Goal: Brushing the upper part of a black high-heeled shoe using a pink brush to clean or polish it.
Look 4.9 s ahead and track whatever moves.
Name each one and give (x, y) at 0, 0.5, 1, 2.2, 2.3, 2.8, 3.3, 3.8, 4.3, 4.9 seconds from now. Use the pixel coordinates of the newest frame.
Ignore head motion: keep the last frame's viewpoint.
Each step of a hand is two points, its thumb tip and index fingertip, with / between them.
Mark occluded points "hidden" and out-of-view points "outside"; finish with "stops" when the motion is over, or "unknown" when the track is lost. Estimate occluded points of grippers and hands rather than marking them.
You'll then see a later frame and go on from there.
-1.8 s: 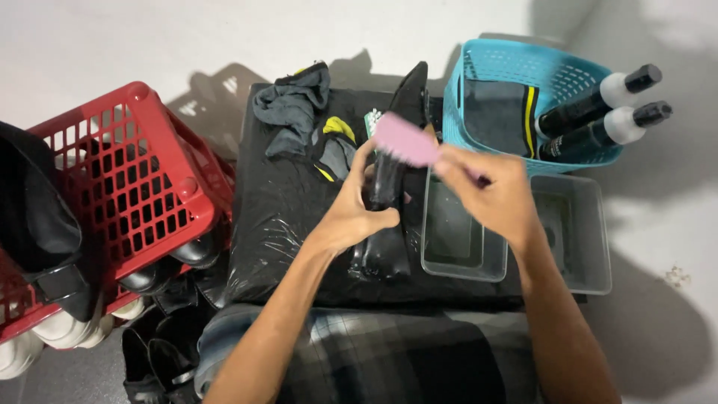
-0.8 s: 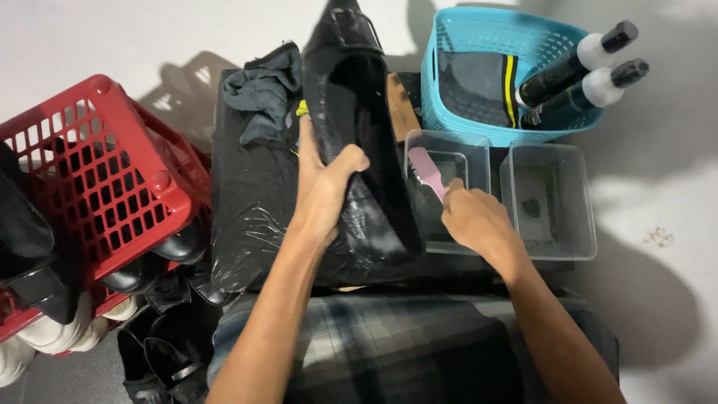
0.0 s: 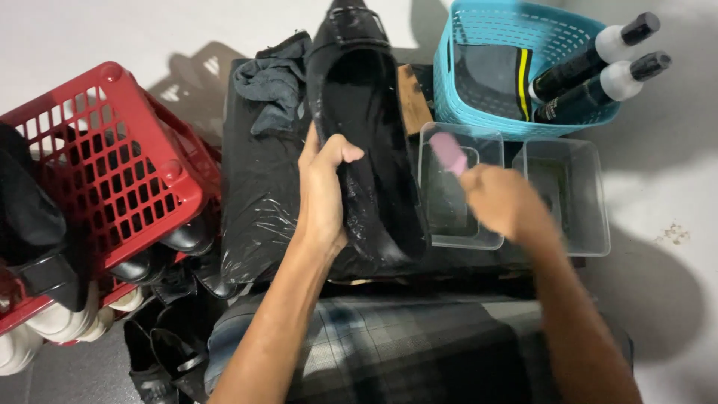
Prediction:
black high-heeled shoe: (366, 132) (387, 167) (381, 182) (384, 188) (386, 186) (403, 192) (403, 201) (378, 199) (382, 208) (375, 190)
pink brush: (454, 158) (511, 107) (396, 128) (437, 97) (443, 109) (455, 94) (475, 106) (440, 119) (446, 135) (379, 285)
left hand: (356, 156)/(343, 115) (376, 191)/(371, 165) (377, 211)/(374, 174) (366, 209)/(364, 172) (368, 207)/(366, 170) (379, 204)/(381, 180) (394, 169)/(409, 189) (376, 171)/(395, 196) (389, 178)/(404, 197) (387, 204)/(385, 203)
right hand: (465, 187)/(469, 198) (496, 150)/(497, 175) (418, 152)/(409, 124) (454, 121)/(450, 109) (453, 132)/(452, 107) (475, 125)/(475, 98) (499, 135)/(493, 106) (476, 153)/(461, 125) (478, 156)/(465, 135) (411, 270)/(383, 266)

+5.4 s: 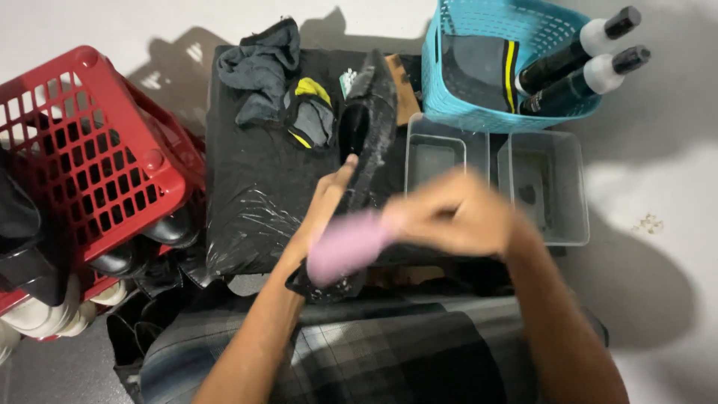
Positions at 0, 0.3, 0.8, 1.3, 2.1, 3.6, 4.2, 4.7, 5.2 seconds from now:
black high-heeled shoe: (361, 177) (358, 172) (359, 180) (386, 187) (396, 188) (391, 185) (383, 180) stops
pink brush: (363, 239) (360, 253) (418, 118) (476, 72) (473, 84) (467, 73) (421, 116) (415, 119) (431, 114)
left hand: (360, 159)/(375, 185) (352, 155)/(366, 181) (357, 156)/(374, 176) (384, 163)/(401, 183) (368, 163)/(366, 170) (366, 162)/(368, 176) (357, 159)/(360, 173) (369, 160)/(351, 160) (356, 160)/(362, 172)
right hand: (397, 226)/(378, 221) (390, 242)/(372, 237) (444, 136)/(444, 152) (497, 93)/(494, 138) (492, 102)/(500, 161) (487, 93)/(496, 150) (446, 131)/(474, 179) (440, 130)/(476, 171) (453, 130)/(489, 174)

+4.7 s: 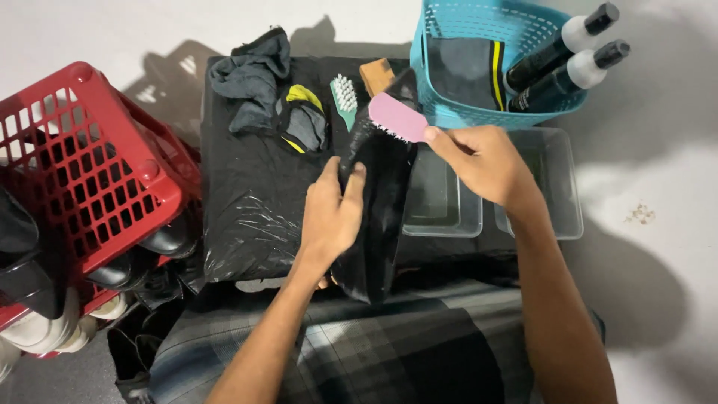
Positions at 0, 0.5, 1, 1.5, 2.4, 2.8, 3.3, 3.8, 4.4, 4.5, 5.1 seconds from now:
black high-heeled shoe: (378, 189) (378, 186) (372, 182) (383, 182) (386, 171) (386, 176) (395, 188) (392, 188) (396, 189) (395, 190) (393, 180)
pink brush: (408, 123) (424, 118) (425, 118) (383, 140) (397, 109) (417, 100) (414, 92) (400, 103) (430, 90) (393, 139) (457, 94)
left hand: (364, 165)/(347, 166) (352, 166)/(359, 177) (343, 163)/(355, 175) (361, 173)/(361, 179) (364, 176)/(357, 174) (366, 182)/(356, 175) (375, 184)/(358, 176) (373, 184)/(352, 176) (374, 188)/(364, 180) (374, 189)/(360, 176) (362, 182)/(355, 161)
right hand: (433, 134)/(470, 173) (446, 133)/(484, 175) (442, 134)/(479, 180) (410, 140)/(424, 164) (409, 133)/(406, 118) (427, 124)/(429, 109) (418, 118)/(428, 102) (418, 128)/(414, 119) (432, 121)/(425, 105) (418, 155)/(409, 136) (473, 120)/(475, 100)

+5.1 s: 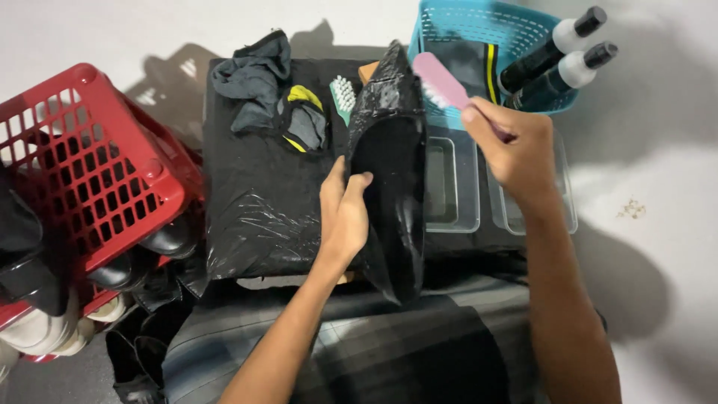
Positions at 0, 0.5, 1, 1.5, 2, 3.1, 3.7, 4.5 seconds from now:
black high-heeled shoe: (390, 174) (417, 180) (418, 187) (415, 187) (386, 174) (379, 175) (384, 158) (393, 149)
pink brush: (451, 90) (481, 84) (494, 86) (501, 83) (454, 93) (398, 145) (423, 81) (438, 78)
left hand: (360, 176)/(353, 157) (403, 168)/(410, 157) (432, 158)/(417, 164) (418, 163)/(428, 176) (370, 170)/(379, 160) (384, 209)/(358, 143) (385, 214)/(375, 149) (390, 208)/(377, 148)
right hand: (466, 115)/(468, 96) (499, 112)/(499, 95) (514, 117)/(514, 102) (518, 104)/(519, 93) (472, 120)/(470, 104) (423, 165)/(414, 147) (433, 103)/(436, 90) (465, 95)/(450, 88)

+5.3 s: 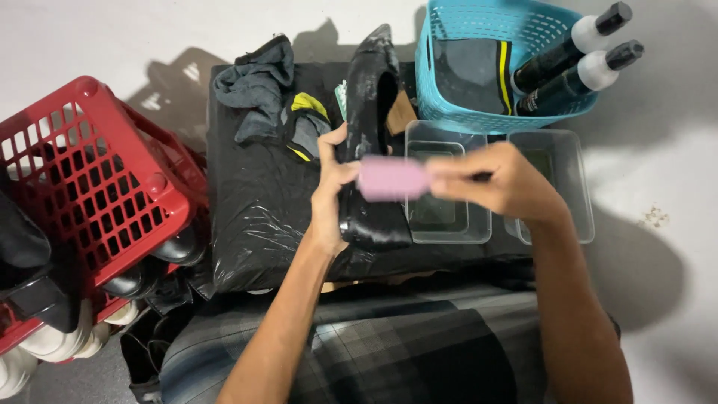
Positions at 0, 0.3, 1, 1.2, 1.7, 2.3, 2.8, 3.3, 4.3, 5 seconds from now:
black high-heeled shoe: (370, 144) (374, 144) (369, 147) (370, 150) (377, 158) (355, 167) (341, 155) (355, 149) (381, 131) (393, 124)
pink brush: (408, 178) (409, 171) (417, 149) (420, 153) (421, 135) (390, 146) (416, 150) (435, 167) (471, 152) (447, 188)
left hand: (354, 169)/(350, 140) (356, 161)/(355, 146) (350, 149)/(355, 142) (356, 146)/(361, 144) (356, 152)/(361, 145) (316, 151)/(346, 141) (326, 158)/(326, 147) (372, 186)/(338, 137) (402, 148)/(356, 115) (404, 140)/(377, 110)
right hand: (437, 192)/(421, 171) (437, 188)/(421, 166) (442, 166)/(430, 145) (445, 172)/(437, 145) (442, 159)/(435, 140) (418, 175)/(411, 166) (444, 165)/(430, 150) (442, 182)/(457, 182) (483, 173)/(492, 194) (471, 188)/(456, 185)

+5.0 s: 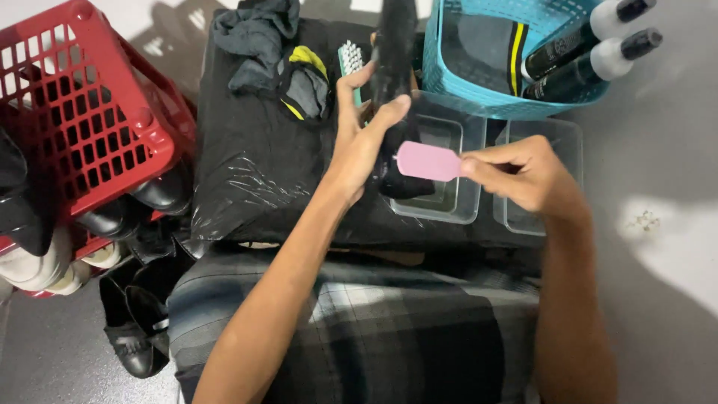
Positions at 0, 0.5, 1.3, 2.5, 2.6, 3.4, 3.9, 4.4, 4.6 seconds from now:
black high-heeled shoe: (394, 88) (412, 94) (386, 108) (416, 104) (412, 113) (396, 127) (406, 107) (415, 119) (417, 124)
pink brush: (442, 164) (454, 188) (430, 73) (454, 67) (448, 67) (436, 81) (483, 39) (483, 45) (483, 45)
left hand: (403, 104)/(381, 72) (420, 108)/(398, 74) (394, 136)/(370, 87) (432, 139)/(401, 84) (427, 142)/(394, 84) (407, 154)/(386, 94) (399, 169)/(392, 99) (404, 177)/(404, 111) (404, 178)/(407, 112)
right hand: (466, 166)/(452, 163) (475, 191)/(467, 181) (456, 104)/(448, 68) (473, 98)/(471, 69) (467, 98)/(466, 74) (455, 106)/(455, 88) (496, 69)/(498, 56) (502, 76)/(502, 56) (502, 77)/(498, 56)

